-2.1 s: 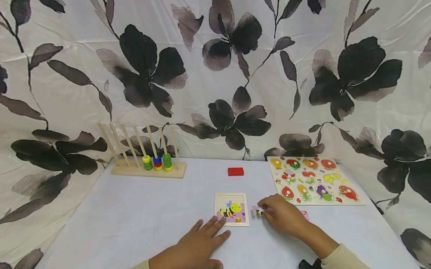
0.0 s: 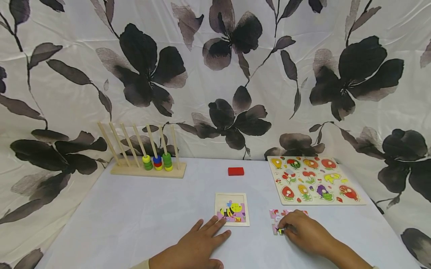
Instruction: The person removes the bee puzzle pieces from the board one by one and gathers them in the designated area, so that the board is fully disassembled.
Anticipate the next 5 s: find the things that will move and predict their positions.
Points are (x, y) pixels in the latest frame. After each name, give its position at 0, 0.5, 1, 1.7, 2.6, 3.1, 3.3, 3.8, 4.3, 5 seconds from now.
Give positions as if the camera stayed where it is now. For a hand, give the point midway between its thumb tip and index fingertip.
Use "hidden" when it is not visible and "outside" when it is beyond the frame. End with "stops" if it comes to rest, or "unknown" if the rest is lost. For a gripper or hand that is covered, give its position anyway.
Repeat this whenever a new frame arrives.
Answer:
right hand: (275, 229) (275, 230) (272, 225) (245, 212) (228, 207) (226, 208) stops

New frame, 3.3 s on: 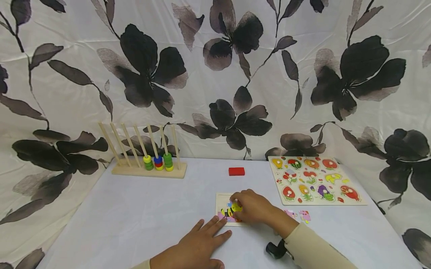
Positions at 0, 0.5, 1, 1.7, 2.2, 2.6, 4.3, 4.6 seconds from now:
puzzle piece with blue wings and bee stripes: (232, 208) (232, 208) (232, 208) (230, 207) (234, 205) (241, 207) (276, 215) (281, 220)
right hand: (226, 208) (225, 208) (225, 208) (224, 207) (229, 205) (236, 206) (272, 216) (277, 220)

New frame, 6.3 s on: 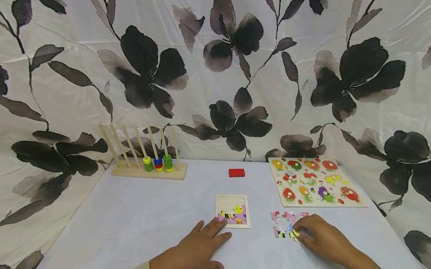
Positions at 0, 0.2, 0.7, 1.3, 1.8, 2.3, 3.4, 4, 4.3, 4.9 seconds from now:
right hand: (289, 235) (289, 235) (290, 234) (285, 229) (266, 220) (254, 216) (237, 211) stops

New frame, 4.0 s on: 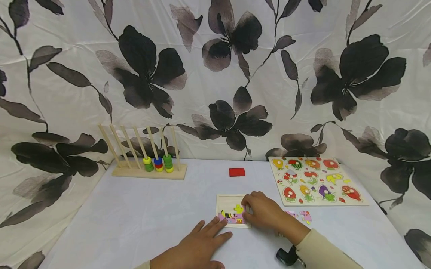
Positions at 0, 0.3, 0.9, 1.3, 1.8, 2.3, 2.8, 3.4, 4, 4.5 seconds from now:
puzzle piece with yellow bee face: (241, 209) (240, 209) (241, 208) (245, 209) (256, 211) (268, 213) (278, 216) (291, 220) (301, 224) (310, 229)
right hand: (237, 209) (236, 209) (235, 209) (239, 209) (250, 211) (261, 214) (271, 217) (284, 222) (295, 226) (302, 229)

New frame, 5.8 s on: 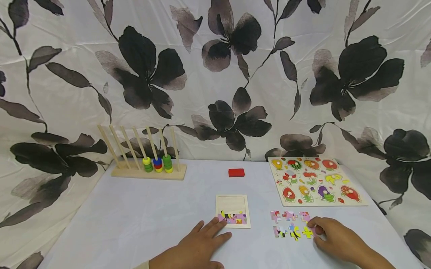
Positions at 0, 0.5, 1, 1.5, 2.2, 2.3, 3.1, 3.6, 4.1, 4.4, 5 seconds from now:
purple corner puzzle piece with bee abdomen: (222, 216) (222, 216) (222, 216) (222, 216) (222, 216) (222, 216) (222, 218) (223, 218) (222, 217) (223, 217) (238, 214)
right hand: (302, 232) (293, 224) (266, 218) (242, 215) (221, 214) (221, 214) (220, 216) (219, 215) (218, 216) (218, 216) (233, 214)

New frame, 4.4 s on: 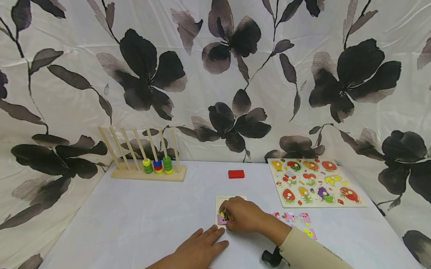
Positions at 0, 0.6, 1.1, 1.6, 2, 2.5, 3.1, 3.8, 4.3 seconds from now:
purple corner puzzle piece with bee abdomen: (223, 218) (238, 216) (253, 216) (264, 221) (272, 227) (281, 238) (284, 249) stops
right hand: (218, 217) (233, 215) (247, 215) (258, 220) (266, 227) (275, 238) (277, 249) (275, 246) (259, 225)

